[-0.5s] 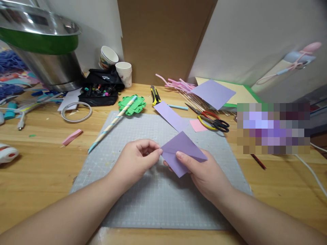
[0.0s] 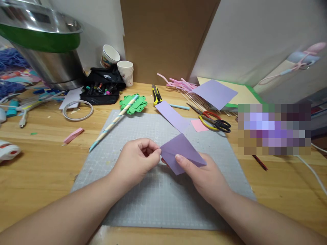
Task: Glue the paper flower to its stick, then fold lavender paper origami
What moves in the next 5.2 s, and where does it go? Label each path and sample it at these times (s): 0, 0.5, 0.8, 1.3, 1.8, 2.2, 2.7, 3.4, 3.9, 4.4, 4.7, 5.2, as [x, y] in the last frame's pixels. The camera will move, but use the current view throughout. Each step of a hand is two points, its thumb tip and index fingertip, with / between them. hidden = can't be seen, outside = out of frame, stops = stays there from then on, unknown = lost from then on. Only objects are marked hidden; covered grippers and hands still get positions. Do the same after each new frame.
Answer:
folded lavender origami paper: [182, 154] [182, 151] [184, 153] [184, 158] [186, 154] [187, 157] [188, 159] [181, 174] [182, 182] [181, 186] [181, 186] [182, 170]
left hand: [163, 152]/[161, 156] [164, 146]/[164, 156] [169, 153]/[171, 160] [170, 157]/[163, 164] [170, 152]/[171, 161] [168, 155]/[165, 161] [169, 157]/[164, 164] [165, 164]/[157, 167] [171, 168]/[157, 178] [172, 173]/[157, 181] [171, 173]/[155, 180] [170, 158]/[165, 167]
right hand: [175, 157]/[171, 164] [179, 152]/[169, 156] [181, 151]/[169, 151] [178, 160]/[166, 160] [182, 152]/[170, 155] [181, 158]/[171, 159] [181, 162]/[169, 163] [187, 162]/[176, 164] [174, 175]/[181, 179] [173, 179]/[181, 183] [172, 179]/[181, 183] [174, 161]/[179, 167]

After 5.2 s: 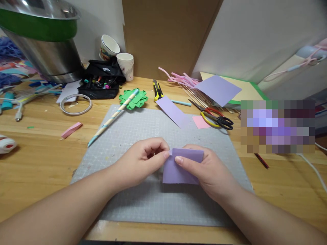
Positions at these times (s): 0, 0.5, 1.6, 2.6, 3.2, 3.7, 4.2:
folded lavender origami paper: [183, 167] [177, 196] [171, 192] [163, 193] [160, 163] [161, 165] [163, 169]
left hand: [171, 154]/[165, 163] [167, 178]/[161, 184] [172, 168]/[167, 170] [176, 178]/[173, 182] [172, 161]/[166, 153] [173, 159]/[164, 156] [173, 165]/[170, 166]
right hand: [176, 158]/[180, 163] [173, 173]/[176, 177] [173, 164]/[179, 173] [178, 178]/[180, 177] [172, 159]/[175, 163] [178, 151]/[179, 161] [177, 165]/[177, 169]

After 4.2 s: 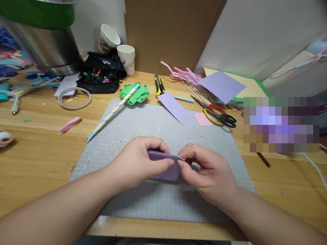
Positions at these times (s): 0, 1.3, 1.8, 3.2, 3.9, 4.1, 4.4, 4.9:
folded lavender origami paper: [165, 166] [168, 137] [166, 143] [165, 145] [166, 173] stops
left hand: [175, 162]/[171, 163] [159, 157]/[161, 161] [162, 158]/[162, 161] [161, 158]/[163, 160] [145, 185]/[154, 175] [142, 204]/[155, 182] [144, 201]/[155, 182] [150, 204]/[155, 185]
right hand: [179, 162]/[180, 166] [180, 161]/[173, 153] [168, 162]/[168, 163] [173, 151]/[168, 153] [172, 191]/[158, 178] [175, 190]/[160, 178] [177, 196]/[159, 179] [174, 196]/[159, 179]

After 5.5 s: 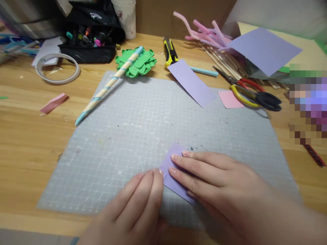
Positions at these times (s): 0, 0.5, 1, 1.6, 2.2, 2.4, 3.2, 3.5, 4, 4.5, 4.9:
left hand: [164, 212]/[162, 180] [153, 202]/[165, 178] [157, 180]/[163, 187] [160, 180]/[163, 190] [159, 180]/[157, 188] [150, 178]/[159, 181] [150, 178]/[163, 179] [156, 199]/[163, 185] [154, 171]/[148, 180] [161, 166]/[159, 172] [164, 168]/[160, 172]
right hand: [191, 201]/[169, 172] [190, 201]/[169, 171] [191, 200]/[169, 171] [192, 197]/[170, 172] [193, 191]/[169, 172] [195, 194]/[168, 176] [187, 196]/[167, 177] stops

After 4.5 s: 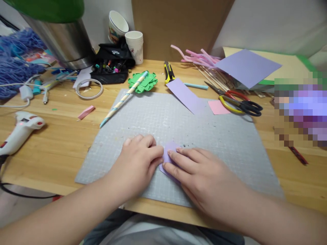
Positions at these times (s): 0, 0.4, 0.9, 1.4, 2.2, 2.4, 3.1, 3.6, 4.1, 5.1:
folded lavender origami paper: [171, 159] [171, 159] [171, 160] [170, 160] [191, 170] [184, 173] [183, 182] [183, 184] [184, 181] [180, 138]
left hand: [160, 157]/[159, 162] [162, 158]/[160, 161] [160, 162]/[157, 165] [165, 173]/[163, 164] [187, 144]/[184, 154] [182, 145]/[180, 155] [182, 163]/[176, 172] [182, 163]/[175, 172] [183, 158]/[176, 164] [174, 121]/[170, 134]
right hand: [178, 177]/[164, 167] [178, 178]/[164, 166] [179, 177]/[164, 167] [179, 177]/[164, 167] [198, 146]/[193, 155] [189, 144]/[189, 157] [190, 162]/[197, 170] [190, 161]/[197, 168] [185, 163]/[193, 169] [186, 136]/[177, 142]

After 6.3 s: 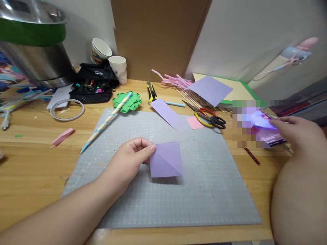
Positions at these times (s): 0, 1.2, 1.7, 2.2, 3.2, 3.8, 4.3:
folded lavender origami paper: [166, 160] [167, 163] [166, 160] [156, 150] [161, 150] [163, 146] [189, 156]
left hand: [159, 145]/[154, 152] [160, 149]/[155, 154] [156, 143]/[147, 152] [145, 136]/[144, 139] [156, 164]/[156, 120] [142, 142]/[152, 133] [152, 169]/[170, 164]

